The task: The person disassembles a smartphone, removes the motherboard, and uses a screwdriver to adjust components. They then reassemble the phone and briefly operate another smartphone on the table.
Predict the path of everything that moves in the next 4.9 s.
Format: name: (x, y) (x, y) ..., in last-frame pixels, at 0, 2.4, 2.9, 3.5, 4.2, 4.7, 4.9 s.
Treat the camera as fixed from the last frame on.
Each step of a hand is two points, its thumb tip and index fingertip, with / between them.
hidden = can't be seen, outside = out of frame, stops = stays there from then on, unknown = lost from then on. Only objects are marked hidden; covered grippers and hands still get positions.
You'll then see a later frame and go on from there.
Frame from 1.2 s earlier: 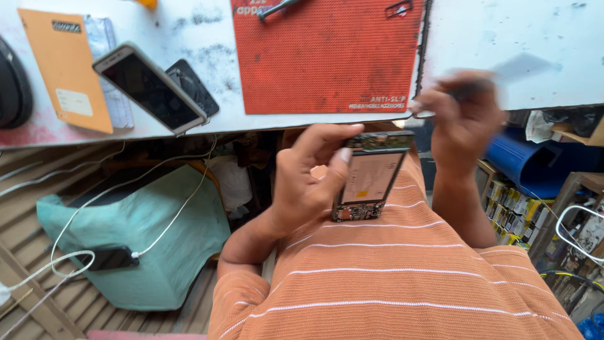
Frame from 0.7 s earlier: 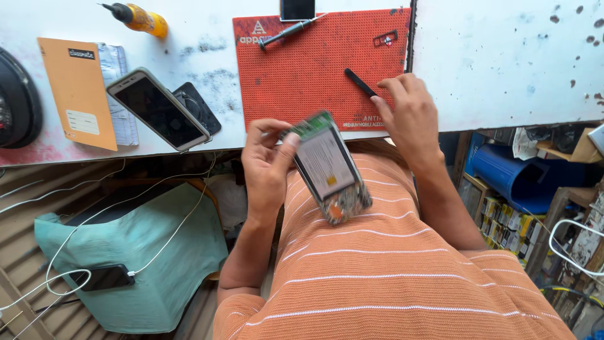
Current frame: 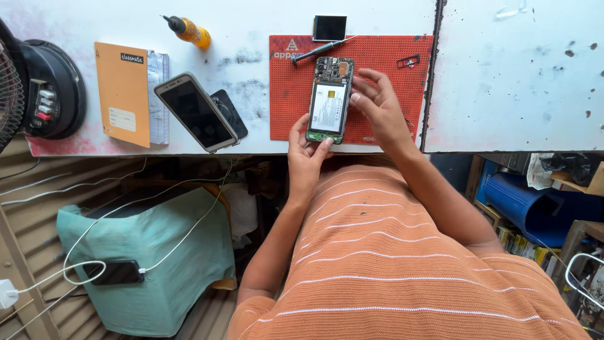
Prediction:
opened smartphone with exposed battery and board: (329, 100) hidden hidden hidden hidden (223, 65) (223, 65)
black phone back cover: hidden hidden outside outside outside (455, 36) (389, 37)
small black motherboard cover plate: hidden hidden hidden outside outside (401, 29) (353, 56)
left hand: (329, 140)/(308, 115) outside outside outside outside (367, 70)/(382, 55) (294, 49)/(294, 35)

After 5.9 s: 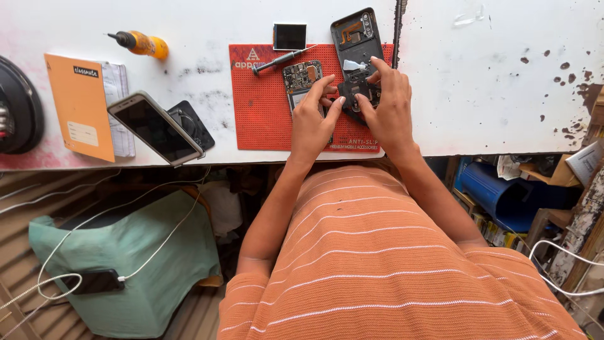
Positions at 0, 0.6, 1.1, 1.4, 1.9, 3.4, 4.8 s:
small black motherboard cover plate: (356, 98) (280, 105) (242, 85) (235, 74) (229, 60) (217, 54) (204, 64)
left hand: (341, 99)/(332, 77) (319, 103)/(316, 83) (277, 85)/(276, 75) (274, 77)/(273, 67) (277, 75)/(271, 62) (280, 82)/(271, 66) (269, 89)/(273, 73)
right hand: (359, 97)/(373, 58) (331, 94)/(335, 74) (302, 82)/(301, 69) (296, 75)/(296, 63) (299, 71)/(299, 61) (294, 85)/(291, 60) (295, 75)/(293, 69)

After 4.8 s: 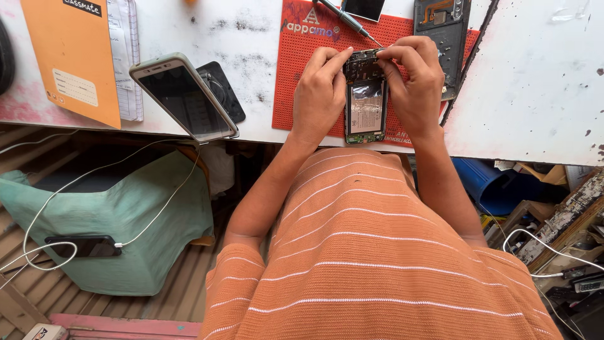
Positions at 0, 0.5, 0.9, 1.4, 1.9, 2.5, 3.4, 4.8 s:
opened smartphone with exposed battery and board: (365, 98) (367, 96) (369, 97) (373, 103) (364, 111) (359, 162) (370, 169) (367, 164)
small black motherboard cover plate: (363, 67) (386, 126) (400, 135) (417, 157) (417, 157) (417, 157) (417, 157) hidden
left hand: (341, 69)/(351, 48) (348, 65)/(350, 50) (342, 62)/(351, 50) (363, 63)/(356, 58) (343, 75)/(348, 56) (344, 148)/(349, 120) (352, 156)/(368, 127) (348, 144)/(364, 115)
right hand: (383, 60)/(384, 53) (402, 112)/(399, 107) (375, 125)/(387, 97) (386, 114)/(394, 89) (394, 104)/(400, 80) (386, 131)/(392, 116) (395, 142)/(415, 134) (384, 153)/(383, 131)

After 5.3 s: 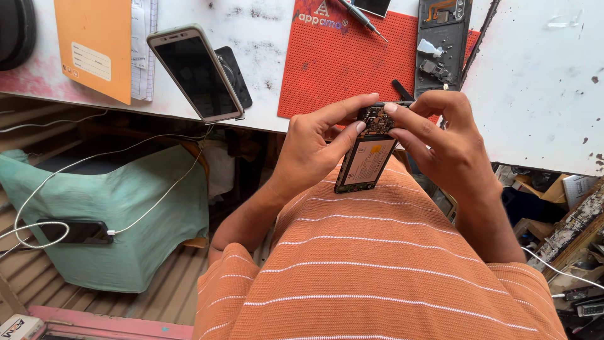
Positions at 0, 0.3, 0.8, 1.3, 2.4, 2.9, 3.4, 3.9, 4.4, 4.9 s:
left hand: (362, 127)/(374, 94) (362, 125)/(375, 94) (366, 128)/(376, 94) (364, 125)/(376, 100) (367, 119)/(378, 92) (364, 119)/(376, 94) (376, 112)/(373, 102) (371, 110)/(365, 104) (378, 111)/(368, 99) (362, 115)/(372, 92)
right hand: (395, 136)/(392, 112) (392, 146)/(377, 118) (390, 132)/(380, 107) (389, 120)/(395, 109) (388, 122)/(387, 116) (403, 117)/(404, 100) (419, 117)/(403, 98) (404, 119)/(399, 100) (396, 119)/(403, 99) (399, 120)/(409, 96)

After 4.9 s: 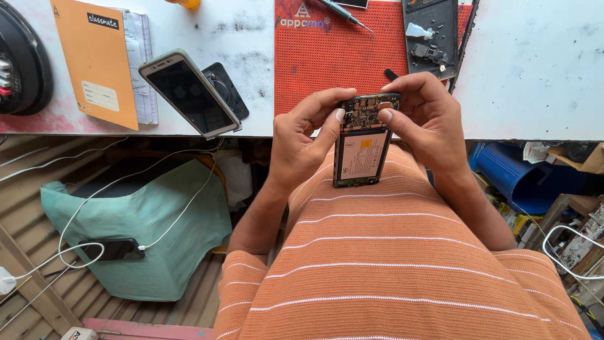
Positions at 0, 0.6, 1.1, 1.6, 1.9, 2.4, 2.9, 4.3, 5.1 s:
left hand: (341, 115)/(348, 90) (341, 118)/(351, 89) (342, 116)/(353, 90) (352, 119)/(361, 90) (361, 120)/(374, 93) (356, 114)/(366, 88) (353, 115)/(362, 85) (352, 130)/(363, 94) (357, 130)/(371, 94)
right hand: (382, 114)/(389, 88) (367, 118)/(376, 88) (368, 116)/(358, 112) (364, 118)/(360, 110) (382, 104)/(381, 104) (391, 111)/(375, 106) (377, 109)/(378, 89) (397, 110)/(402, 102) (388, 112)/(406, 113)

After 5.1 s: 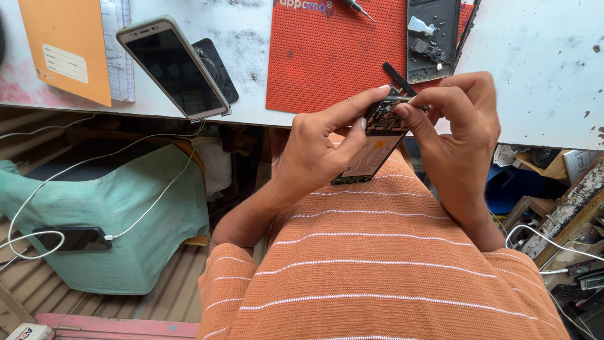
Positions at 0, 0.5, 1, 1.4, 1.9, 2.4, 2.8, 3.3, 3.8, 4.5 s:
opened smartphone with exposed battery and board: (376, 143) (375, 142) (366, 136) (368, 136) (363, 138) stops
left hand: (364, 123)/(383, 86) (368, 121)/(380, 87) (353, 109)/(362, 79) (353, 110)/(363, 81) (355, 111)/(366, 83) (349, 111)/(368, 83) (350, 117)/(368, 82) (352, 118)/(364, 84) (355, 107)/(363, 85) (357, 109)/(365, 86)
right hand: (397, 107)/(416, 109) (394, 103)/(427, 90) (408, 114)/(412, 96) (386, 119)/(395, 110) (371, 127)/(377, 119) (374, 129)/(382, 120) (373, 128)/(377, 122) (379, 124)/(384, 113) (399, 113)/(404, 104) (381, 124)/(387, 114)

